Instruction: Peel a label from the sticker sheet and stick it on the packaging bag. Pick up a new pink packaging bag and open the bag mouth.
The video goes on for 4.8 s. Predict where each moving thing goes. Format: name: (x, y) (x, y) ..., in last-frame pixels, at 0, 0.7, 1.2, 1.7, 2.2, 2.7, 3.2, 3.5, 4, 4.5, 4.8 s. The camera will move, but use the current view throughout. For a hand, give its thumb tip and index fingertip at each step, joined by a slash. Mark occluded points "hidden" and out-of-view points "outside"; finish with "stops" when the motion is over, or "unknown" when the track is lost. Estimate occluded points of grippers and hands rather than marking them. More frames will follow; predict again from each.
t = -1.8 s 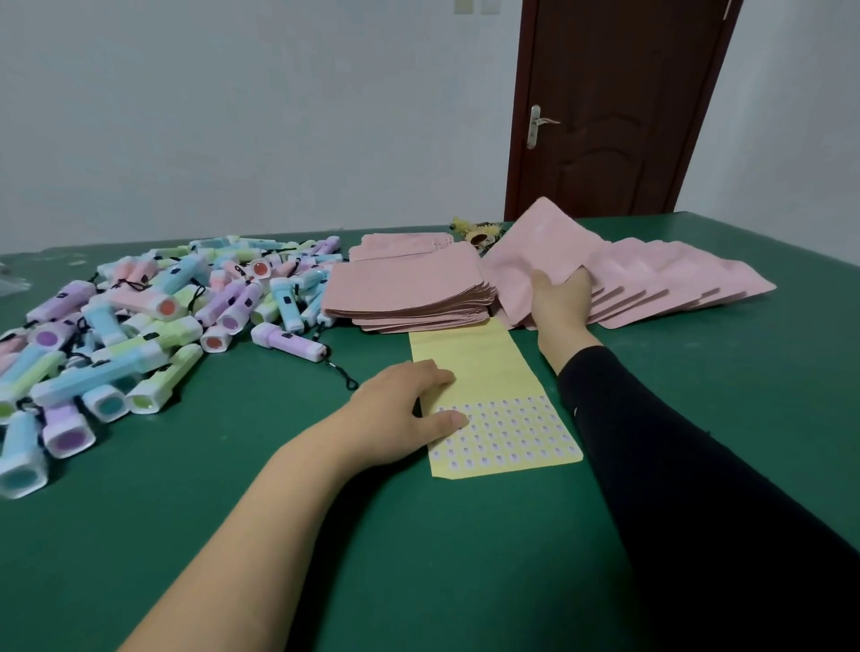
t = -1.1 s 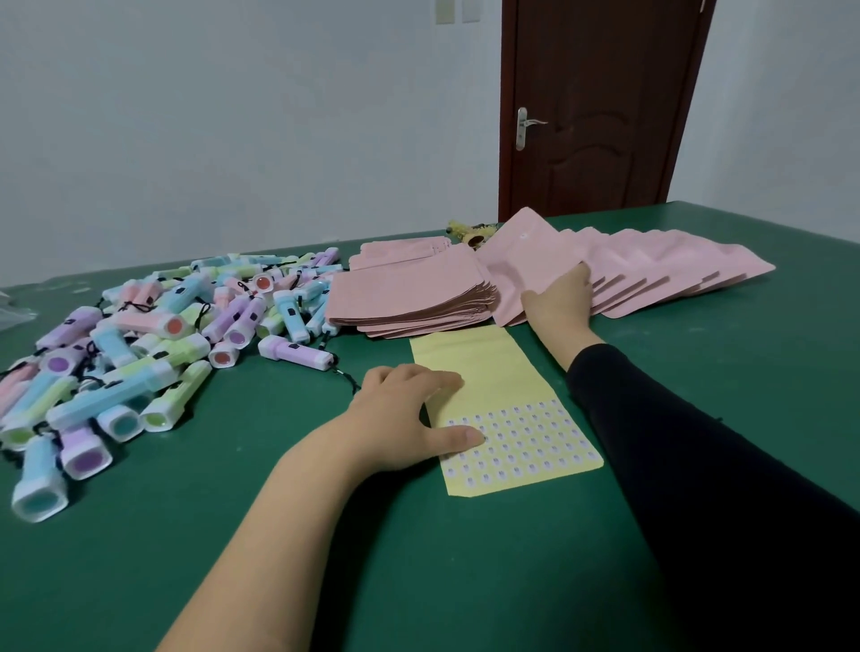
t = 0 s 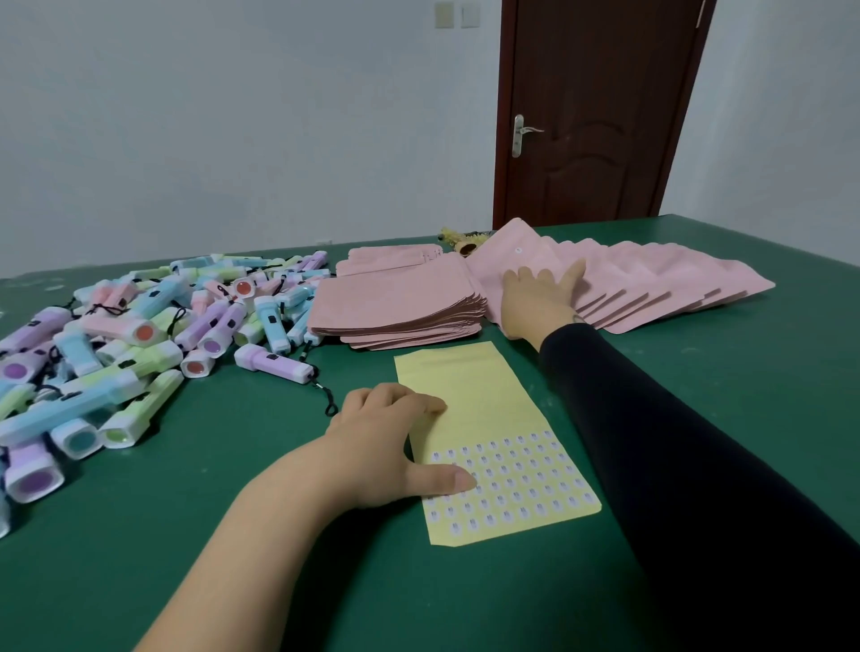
pink packaging bag: (517, 263) (516, 271) (526, 281) (526, 281) (526, 281) (521, 276) (522, 276) (536, 286) stops
pink packaging bag: (394, 296) (394, 296) (394, 296) (394, 296) (394, 296) (394, 296) (394, 296) (394, 296) (370, 294) (325, 228) (272, 279)
left hand: (470, 477)/(450, 392) (473, 477)/(453, 393) (477, 475)/(454, 393) (475, 474)/(453, 395) (476, 473)/(453, 392) (474, 474)/(451, 393) (473, 475)/(450, 393) (473, 457)/(449, 389) (441, 402)/(408, 343) (355, 313)/(291, 287) (271, 330)/(264, 306)
right hand: (513, 311)/(512, 276) (511, 300)/(500, 263) (601, 284)/(602, 286) (594, 287)/(612, 272) (597, 288)/(607, 265) (505, 319)/(502, 280) (517, 320)/(505, 285) (440, 268)/(418, 241) (421, 305)/(415, 316) (408, 232)/(401, 234) (361, 291)/(354, 290)

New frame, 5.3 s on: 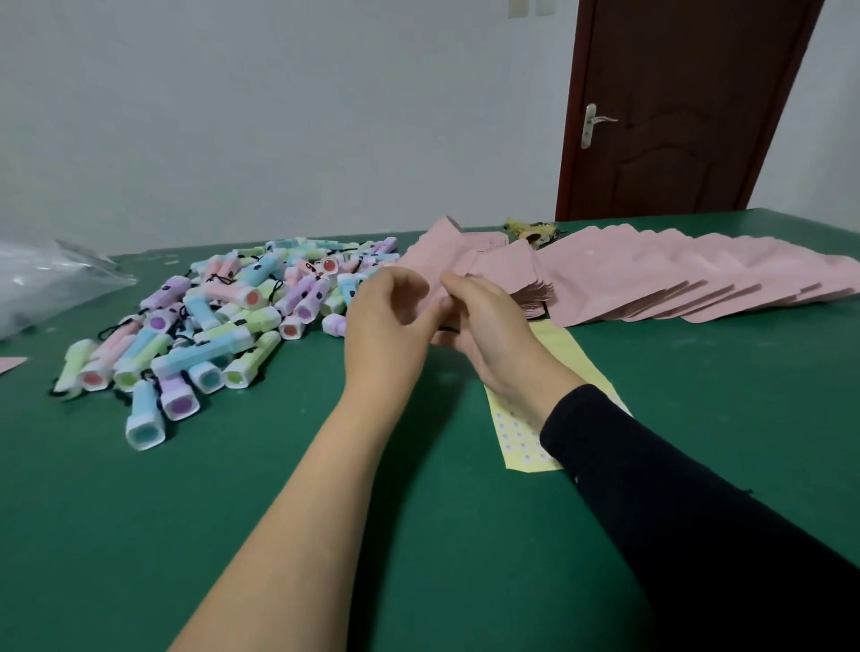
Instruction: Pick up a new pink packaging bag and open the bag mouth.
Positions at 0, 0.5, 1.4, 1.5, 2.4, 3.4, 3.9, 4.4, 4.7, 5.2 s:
pink packaging bag: (433, 262) (428, 264) (394, 255) (386, 254) (411, 260) (405, 270) (345, 267) (428, 278) (459, 258) (433, 282)
left hand: (446, 295)/(427, 286) (436, 285)/(429, 282) (418, 276)/(434, 311) (416, 278)/(431, 308) (417, 293)/(426, 289) (418, 315)/(434, 310) (393, 302)/(368, 276) (449, 291)/(490, 295) (478, 339)/(460, 280) (461, 294)/(486, 306)
right hand: (437, 278)/(436, 292) (436, 259)/(414, 287) (432, 276)/(425, 236) (431, 280)/(422, 238) (435, 299)/(412, 265) (440, 333)/(415, 276) (388, 297)/(393, 317) (430, 302)/(415, 282) (451, 266)/(429, 287) (445, 339)/(441, 346)

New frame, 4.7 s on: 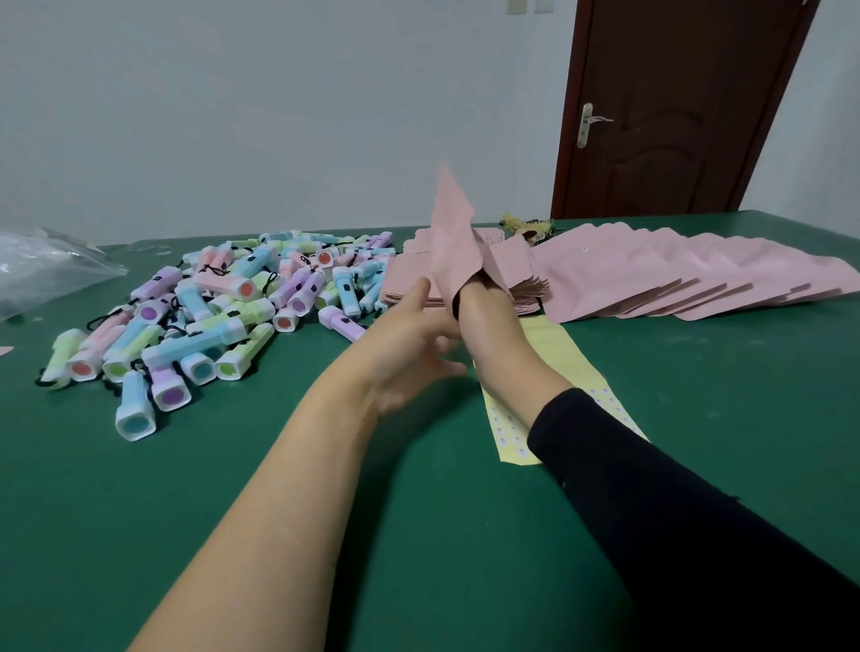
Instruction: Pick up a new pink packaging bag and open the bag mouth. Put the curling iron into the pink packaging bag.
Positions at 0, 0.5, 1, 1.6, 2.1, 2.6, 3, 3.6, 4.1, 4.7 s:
pink packaging bag: (457, 249) (434, 274) (430, 282) (398, 269) (328, 270) (309, 260) (320, 261) (325, 260) (360, 268) (380, 246)
purple mini curling iron: (343, 324) (343, 324) (343, 324) (343, 324) hidden hidden hidden (365, 371) (428, 208) (367, 270)
left hand: (474, 332)/(456, 273) (458, 287)/(482, 299) (434, 269)/(463, 280) (389, 251)/(436, 257) (305, 244)/(364, 255) (275, 237)/(344, 248) (274, 240)/(350, 250) (275, 237)/(354, 245) (307, 240)/(382, 248) (335, 234)/(411, 241)
right hand: (448, 258)/(426, 280) (441, 332)/(436, 340) (419, 331)/(412, 329) (399, 328)/(391, 331) (407, 285)/(384, 262) (360, 346)/(366, 334) (352, 351)/(357, 330) (346, 391)/(343, 383) (423, 176)/(457, 146) (370, 275)/(377, 270)

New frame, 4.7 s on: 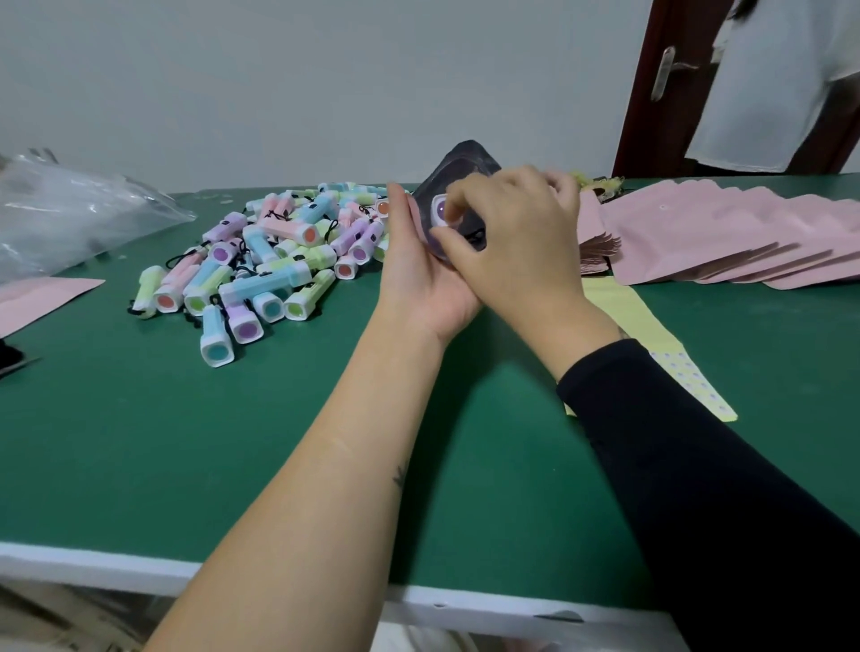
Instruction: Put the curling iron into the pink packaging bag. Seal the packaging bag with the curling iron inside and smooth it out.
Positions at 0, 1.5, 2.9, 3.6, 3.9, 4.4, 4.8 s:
pink packaging bag: (454, 188) (488, 239) (472, 255) (441, 216) (465, 239) (501, 218) (509, 207)
left hand: (409, 174)/(486, 185) (476, 212)/(468, 213) (464, 230)/(458, 231) (437, 201)/(466, 205) (451, 226)/(469, 226) (472, 280)/(475, 249) (492, 266)/(482, 259)
right hand: (444, 217)/(450, 213) (527, 224)/(519, 217) (484, 269)/(471, 256) (506, 219)/(498, 192) (503, 265)/(501, 258) (514, 264)/(519, 238) (523, 248)/(525, 236)

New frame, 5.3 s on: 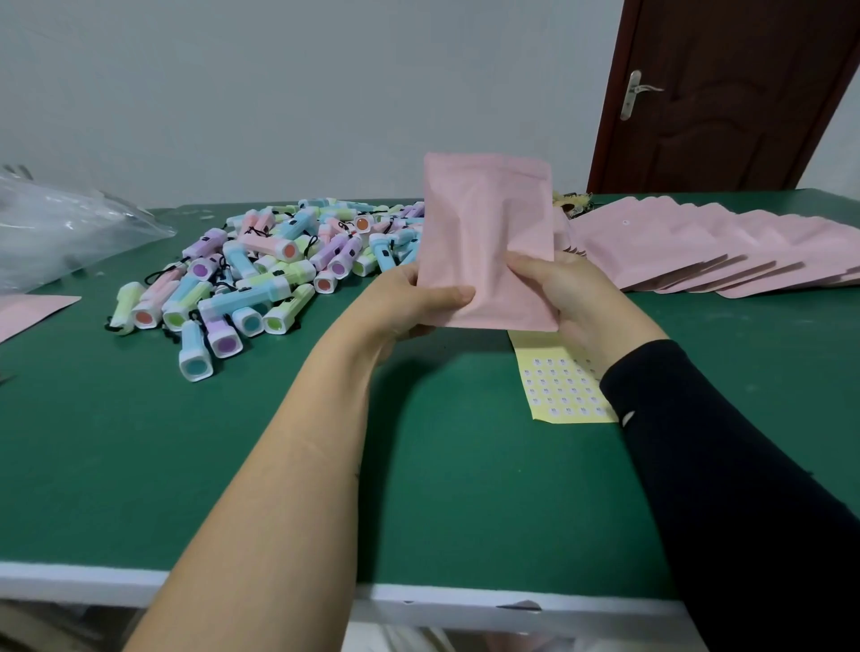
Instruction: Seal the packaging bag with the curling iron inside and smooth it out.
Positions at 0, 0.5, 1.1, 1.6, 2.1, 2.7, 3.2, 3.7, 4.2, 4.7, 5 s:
pink packaging bag: (488, 243) (464, 283) (457, 286) (461, 280) (452, 296) (463, 304) (476, 305) (474, 319) (472, 325) (467, 330) (467, 345)
left hand: (477, 294)/(465, 282) (458, 264)/(448, 265) (451, 261)/(444, 264) (459, 261)/(452, 269) (425, 243)/(420, 235) (395, 230)/(400, 245) (425, 236)/(409, 243) (425, 238)/(419, 245) (427, 245)/(422, 256) (435, 234)/(428, 252) (443, 237)/(436, 256)
right hand: (499, 256)/(500, 255) (473, 268)/(475, 270) (453, 265)/(467, 267) (463, 263)/(478, 262) (447, 278)/(451, 288) (461, 288)/(480, 300) (468, 292)/(484, 297) (457, 306)/(464, 306) (454, 311)/(459, 308) (447, 311)/(455, 318) (458, 262)/(458, 263)

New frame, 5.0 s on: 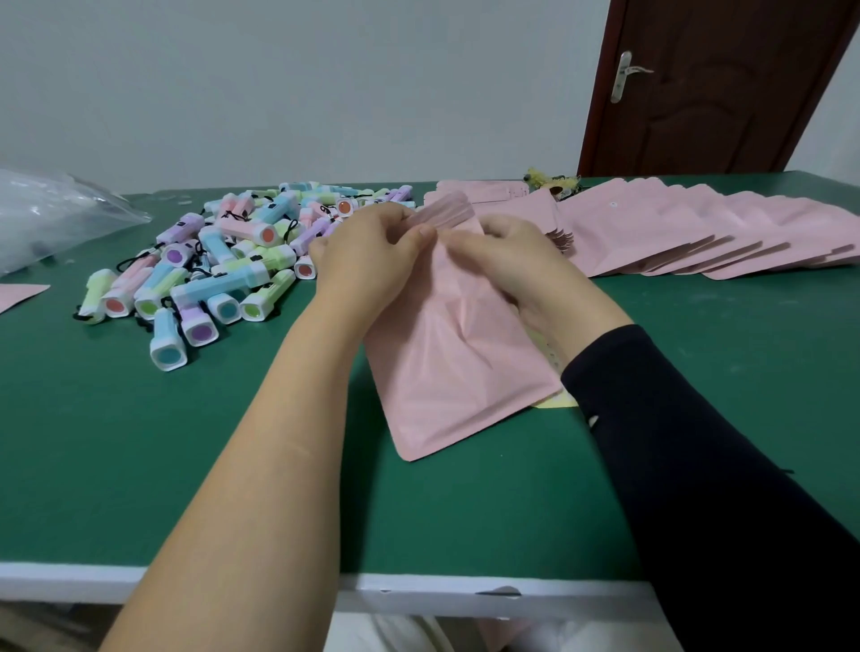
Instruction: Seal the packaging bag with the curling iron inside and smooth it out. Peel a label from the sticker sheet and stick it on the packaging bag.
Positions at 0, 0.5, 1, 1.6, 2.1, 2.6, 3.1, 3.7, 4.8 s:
pink packaging bag: (450, 329) (459, 339) (467, 326) (463, 310) (449, 305) (437, 240) (425, 246) (398, 281) (384, 300)
left hand: (424, 218)/(417, 237) (448, 226)/(438, 246) (415, 232)/(387, 259) (406, 209)/(399, 238) (389, 199)/(402, 217) (402, 216)/(412, 219) (393, 249)/(390, 247) (380, 252)/(356, 241) (523, 341)/(509, 310)
right hand: (440, 243)/(440, 244) (464, 225)/(450, 231) (493, 209)/(484, 228) (486, 192)/(500, 230) (509, 190)/(495, 232) (454, 228)/(459, 239) (470, 247)/(480, 265) (508, 247)/(495, 240) (514, 323)/(512, 313)

